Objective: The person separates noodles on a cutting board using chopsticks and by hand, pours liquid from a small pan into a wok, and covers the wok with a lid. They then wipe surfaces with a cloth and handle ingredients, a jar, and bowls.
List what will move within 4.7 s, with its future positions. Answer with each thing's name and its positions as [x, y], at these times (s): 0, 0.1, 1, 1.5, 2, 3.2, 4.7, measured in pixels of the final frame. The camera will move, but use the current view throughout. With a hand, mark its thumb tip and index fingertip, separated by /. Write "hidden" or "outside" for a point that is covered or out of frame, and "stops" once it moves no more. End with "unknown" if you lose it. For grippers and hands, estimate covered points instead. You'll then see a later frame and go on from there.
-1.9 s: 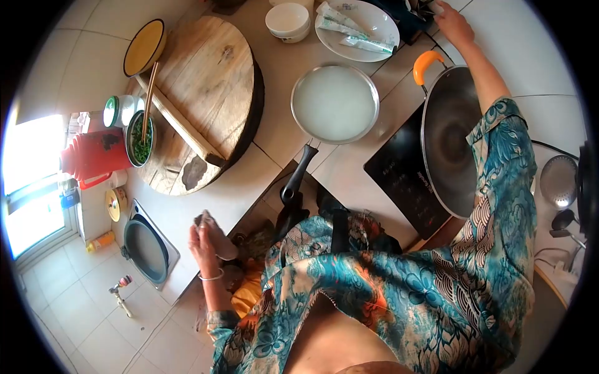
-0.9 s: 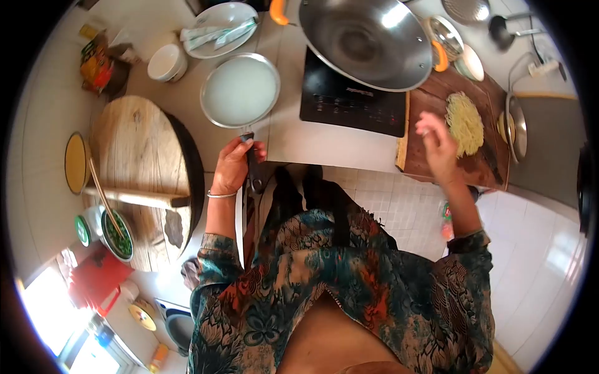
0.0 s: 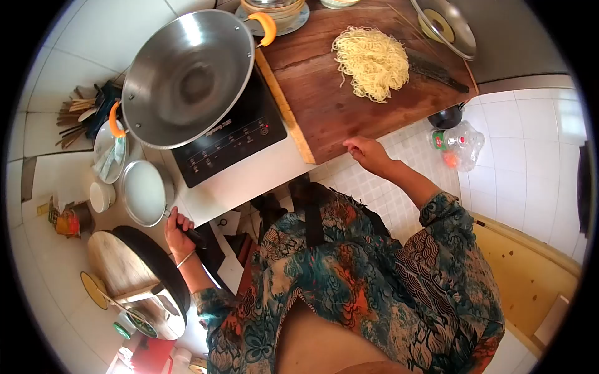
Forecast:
cleaver with dark handle: [431, 70] [431, 70] [431, 70] [431, 65] [475, 88] hidden hidden
left hand: [173, 211]/[176, 209] [168, 217]/[171, 215] [268, 169]/[269, 162] [401, 111]/[400, 109] [435, 91]/[435, 92] [446, 47]/[438, 44] [437, 33]/[427, 29]
right hand: [353, 151]/[346, 145] [354, 155]/[349, 149] [433, 112]/[435, 101] [450, 90]/[449, 80] [479, 122]/[482, 116] [457, 50]/[459, 46] [446, 38]/[445, 34]

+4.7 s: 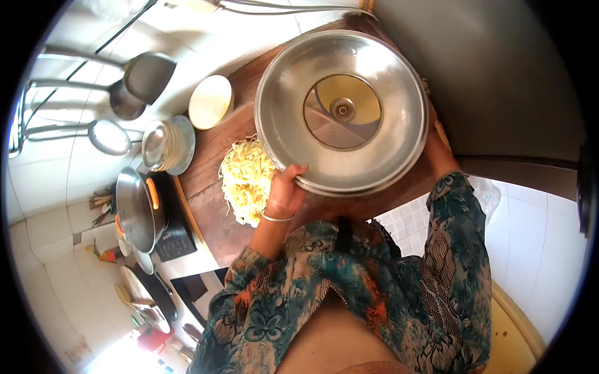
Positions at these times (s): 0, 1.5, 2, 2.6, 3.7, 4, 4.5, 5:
large steel wok lid with glass center: [343, 111] [222, 254] [229, 257] [236, 259] [224, 278] [205, 307] [193, 344] [191, 342]
yellow enamel bowl with blue rim: [348, 95] [274, 80] [257, 81] stops
pair of wooden chopsticks: [353, 128] [353, 128] [353, 128] [348, 118] [346, 107] [295, 210] [245, 249] [244, 258]
left hand: [302, 166]/[303, 151] [233, 312]/[230, 295] [241, 309]/[237, 294] [247, 309]/[243, 296] [243, 314]/[239, 304] [229, 333]/[225, 327] [209, 353]/[208, 351] [203, 345]/[201, 343]
right hand: [409, 99]/[413, 89] [306, 84]/[314, 81] [348, 122]/[349, 113] [337, 121]/[340, 111] [336, 139]/[331, 127] [265, 247]/[262, 236] [235, 289]/[232, 283] [235, 297]/[233, 292]

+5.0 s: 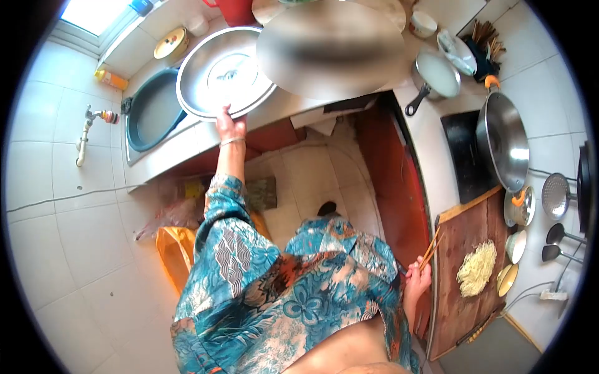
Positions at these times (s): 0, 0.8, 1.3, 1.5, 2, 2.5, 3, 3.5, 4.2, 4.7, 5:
large steel wok lid with glass center: [229, 75] [235, 57] stops
pair of wooden chopsticks: [429, 254] [424, 244] [453, 233] [443, 232] [478, 290] [484, 330] [495, 341] [495, 325] [506, 308] [525, 323] [510, 321]
left hand: [227, 104]/[227, 98] [230, 106]/[238, 105] [372, 183]/[377, 173] [431, 241]/[432, 242] [463, 248]/[468, 261] [473, 297]/[472, 306] [486, 300]/[479, 303] [455, 234]/[456, 228] [461, 235]/[463, 229] stops
right hand: [416, 263]/[418, 257] [408, 256]/[409, 250] [424, 238]/[422, 231] [407, 237]/[401, 233] [441, 291]/[460, 278] [467, 326]/[469, 324] [474, 338]/[476, 332] [478, 323]/[478, 316] [490, 305]/[491, 299] [511, 326]/[515, 317] [501, 322]/[500, 317]

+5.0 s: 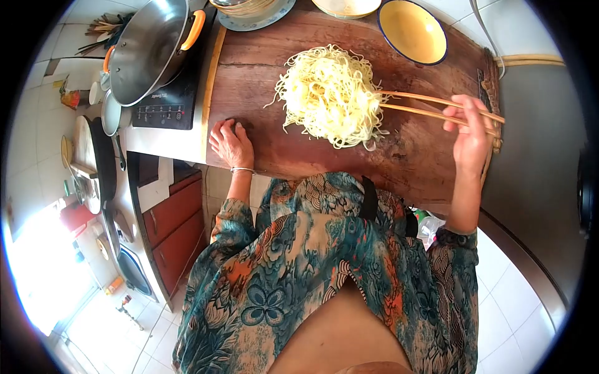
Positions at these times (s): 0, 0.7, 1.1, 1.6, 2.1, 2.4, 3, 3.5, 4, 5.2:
pair of wooden chopsticks: [432, 108] [380, 103] [407, 74] [388, 104] [366, 102] [379, 105] [388, 102] [406, 114] [397, 116] [365, 110]
right hand: [471, 101]/[458, 95] [409, 94]/[392, 91] [481, 89]/[454, 70] [418, 95]/[402, 92] [388, 93]/[372, 91] [404, 99]/[389, 95] [413, 98]/[400, 94] [431, 102]/[418, 99] [424, 107]/[414, 105] [391, 103]/[378, 103]

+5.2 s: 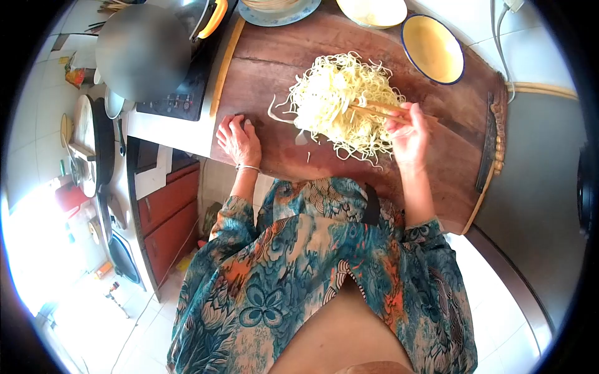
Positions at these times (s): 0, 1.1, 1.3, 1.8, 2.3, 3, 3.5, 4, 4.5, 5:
pair of wooden chopsticks: [388, 111] [443, 110] [400, 127] [376, 138] [328, 126] [327, 113] [318, 136] [333, 137] [353, 139] [365, 146]
left hand: [248, 123]/[242, 118] [247, 121]/[243, 115] [247, 121]/[243, 115] [245, 117]/[241, 111] [246, 115]/[243, 110] [249, 114]/[245, 110] [249, 114]/[245, 109] [247, 113]/[244, 109] stops
right hand: [415, 107]/[403, 105] [509, 125]/[490, 101] [427, 120]/[413, 117] [384, 131]/[376, 130] [334, 124]/[326, 124] [330, 106]/[324, 104] [324, 127]/[317, 127] [340, 133]/[334, 129] [358, 134]/[350, 134] [371, 141]/[365, 142]

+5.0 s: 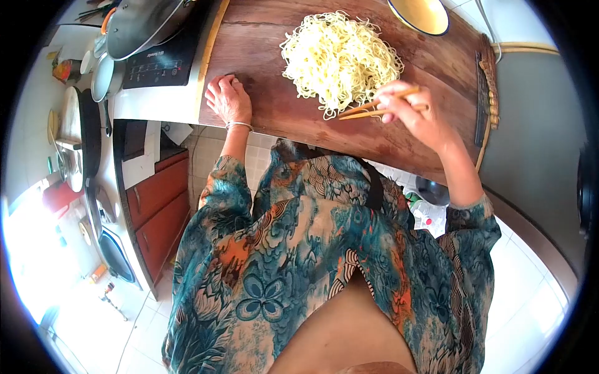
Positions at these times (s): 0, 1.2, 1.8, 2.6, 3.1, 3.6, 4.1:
pair of wooden chopsticks: [379, 107] [435, 83] [436, 93] [422, 78] [377, 95] [367, 93] [411, 73]
right hand: [386, 100]/[378, 102] [436, 74]/[430, 76] [440, 81]/[432, 84] [425, 65]/[421, 73] [380, 87]/[369, 86] [373, 84]/[364, 89] [415, 67]/[408, 69]

